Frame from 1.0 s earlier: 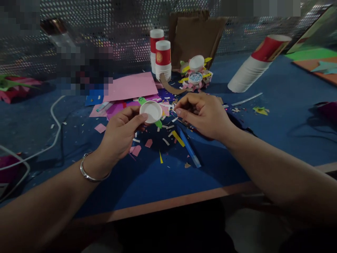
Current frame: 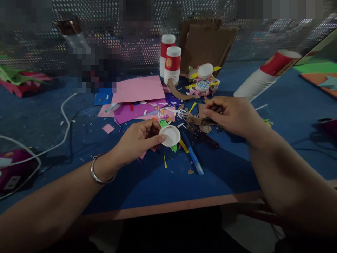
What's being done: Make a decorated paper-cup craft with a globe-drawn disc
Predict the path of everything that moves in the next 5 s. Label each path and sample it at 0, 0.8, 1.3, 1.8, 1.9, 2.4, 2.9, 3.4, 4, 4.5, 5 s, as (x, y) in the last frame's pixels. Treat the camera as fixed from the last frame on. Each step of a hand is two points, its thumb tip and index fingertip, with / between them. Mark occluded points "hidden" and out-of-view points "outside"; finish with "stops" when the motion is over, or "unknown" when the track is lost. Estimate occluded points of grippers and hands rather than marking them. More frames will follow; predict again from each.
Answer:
white paper-cup base with green tabs: (170, 136) (168, 135) (169, 147) (170, 144) (167, 139) (166, 130) (171, 136) (173, 142) (174, 146) stops
blue hot glue gun: hidden hidden (226, 120) (225, 122) (225, 122) (223, 123) (228, 121) (220, 121) (216, 124) (217, 123) (220, 123)
left hand: (170, 141)/(162, 135) (168, 138)/(160, 134) (168, 147)/(163, 141) (167, 145)/(163, 135) (166, 141)/(162, 132) (167, 134)/(162, 131) (172, 142)/(163, 135) (171, 145)/(166, 139) (173, 148)/(168, 143) (175, 151)/(169, 145) (173, 152)/(169, 146)

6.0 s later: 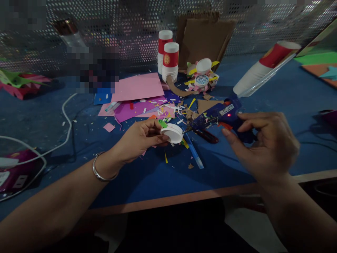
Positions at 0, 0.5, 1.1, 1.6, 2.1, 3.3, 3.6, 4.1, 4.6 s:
white paper-cup base with green tabs: (172, 134) (172, 134) (176, 135) (161, 115) (148, 107) (139, 108) (137, 108) (149, 123) (153, 136)
blue hot glue gun: (223, 114) (223, 115) (224, 115) (230, 112) (231, 118) stops
small pink paper petal: (142, 151) (142, 151) (142, 151) (142, 151) (142, 151) (141, 150) (148, 142) (160, 120) (161, 133)
left hand: (173, 138)/(163, 133) (174, 139)/(164, 134) (175, 144)/(165, 137) (160, 116)/(154, 119) (147, 111)/(144, 110) (139, 112)/(134, 112) (137, 112)/(133, 111) (149, 121)/(149, 121) (155, 129)/(158, 128)
right hand: (225, 129)/(241, 135) (226, 129)/(241, 136) (226, 127)/(240, 135) (231, 121)/(241, 117) (164, 143)/(164, 141) (148, 148)/(145, 149) (152, 143)/(151, 142) (161, 126)/(172, 129) (162, 141)/(171, 140)

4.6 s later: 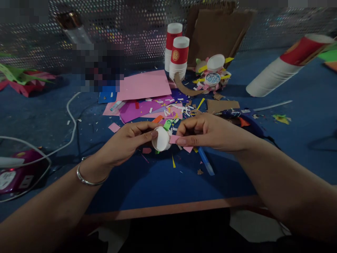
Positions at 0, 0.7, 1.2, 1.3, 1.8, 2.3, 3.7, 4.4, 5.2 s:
white paper-cup base with green tabs: (161, 139) (163, 144) (164, 146) (164, 146) (164, 147) (159, 130) (166, 135) (167, 134) (165, 129)
small pink paper petal: (174, 140) (175, 144) (175, 146) (175, 146) hidden hidden (170, 122) (168, 123) (167, 120)
left hand: (164, 133)/(166, 130) (164, 138)/(167, 131) (163, 139)/(168, 131) (164, 139)/(169, 131) (165, 140)/(168, 134) (160, 127)/(156, 128) (168, 139)/(162, 135) (169, 140)/(160, 133) (169, 139)/(157, 118)
right hand: (173, 147)/(182, 145) (175, 154)/(179, 149) (172, 157)/(178, 150) (172, 157)/(177, 150) (172, 160)/(178, 152) (173, 135)/(177, 131) (169, 136)/(177, 128) (171, 128)/(177, 123) (170, 138)/(175, 133)

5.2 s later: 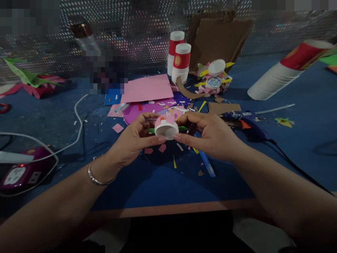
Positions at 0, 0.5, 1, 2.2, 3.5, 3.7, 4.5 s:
white paper-cup base with green tabs: (166, 129) (166, 140) (161, 139) (159, 137) (165, 144) stops
blue hot glue gun: (247, 124) (247, 124) (247, 124) hidden (217, 122) stops
small pink paper petal: (168, 120) (165, 133) hidden (150, 126) hidden hidden hidden
left hand: (170, 139)/(160, 119) (173, 147)/(169, 122) (168, 144)/(155, 128) (166, 139)/(152, 130) (170, 153)/(159, 138) stops
right hand: (172, 138)/(177, 133) (173, 147)/(172, 142) (177, 137)/(180, 132) unknown

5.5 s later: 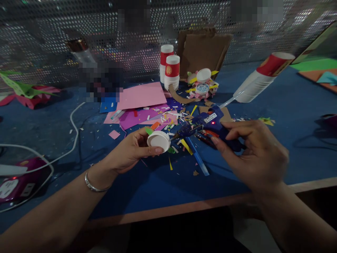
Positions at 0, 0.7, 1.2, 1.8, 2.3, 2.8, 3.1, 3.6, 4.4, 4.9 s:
white paper-cup base with green tabs: (158, 142) (158, 145) (159, 146) (157, 142) (151, 131) (138, 127) (137, 125) (139, 124) (146, 132) (154, 140)
blue hot glue gun: (207, 123) (206, 125) (206, 124) (222, 117) (228, 122) (232, 127) stops
small pink paper petal: hidden hidden hidden hidden (158, 151) (158, 151) (158, 151) (162, 147) (171, 136) (169, 142)
left hand: (166, 151)/(159, 139) (168, 154)/(159, 145) (169, 156)/(157, 147) (167, 151)/(158, 142) (154, 132)/(149, 132) (139, 127)/(135, 122) (137, 125)/(132, 121) (141, 123)/(136, 121) (148, 136)/(143, 127) (157, 142)/(152, 137)
right hand: (216, 137)/(227, 142) (215, 137)/(226, 146) (214, 137)/(225, 147) (229, 132)/(241, 137) (233, 127)/(241, 126) (165, 149)/(164, 148) (161, 151)/(160, 151) (163, 152)/(163, 154) (165, 144)/(172, 136) (165, 149)/(171, 141)

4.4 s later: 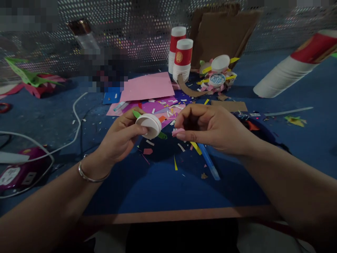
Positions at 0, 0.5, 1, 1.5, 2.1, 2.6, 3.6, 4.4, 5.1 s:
white paper-cup base with green tabs: (149, 126) (158, 135) (160, 139) (160, 142) (129, 107) (135, 111) (144, 121) (157, 148) (158, 153)
small pink paper petal: (179, 132) (177, 139) (174, 140) (175, 141) hidden hidden hidden hidden hidden
small pink paper petal: (148, 151) (148, 151) (148, 151) (148, 151) (148, 151) (148, 152) (156, 147) (167, 149) (169, 152)
left hand: (151, 130)/(146, 121) (161, 138)/(156, 133) (162, 143)/(159, 135) (161, 146)/(160, 138) (134, 112)/(125, 106) (141, 114)/(133, 108) (147, 125)/(140, 117) (155, 152)/(160, 147) (153, 155)/(162, 155)
right hand: (171, 141)/(179, 132) (170, 147)/(178, 138) (171, 145)/(175, 140) (170, 150)/(174, 141) (165, 143)/(163, 145) (149, 150)/(149, 145) (159, 148)/(161, 150) (167, 151)/(174, 150) (170, 154)/(172, 154)

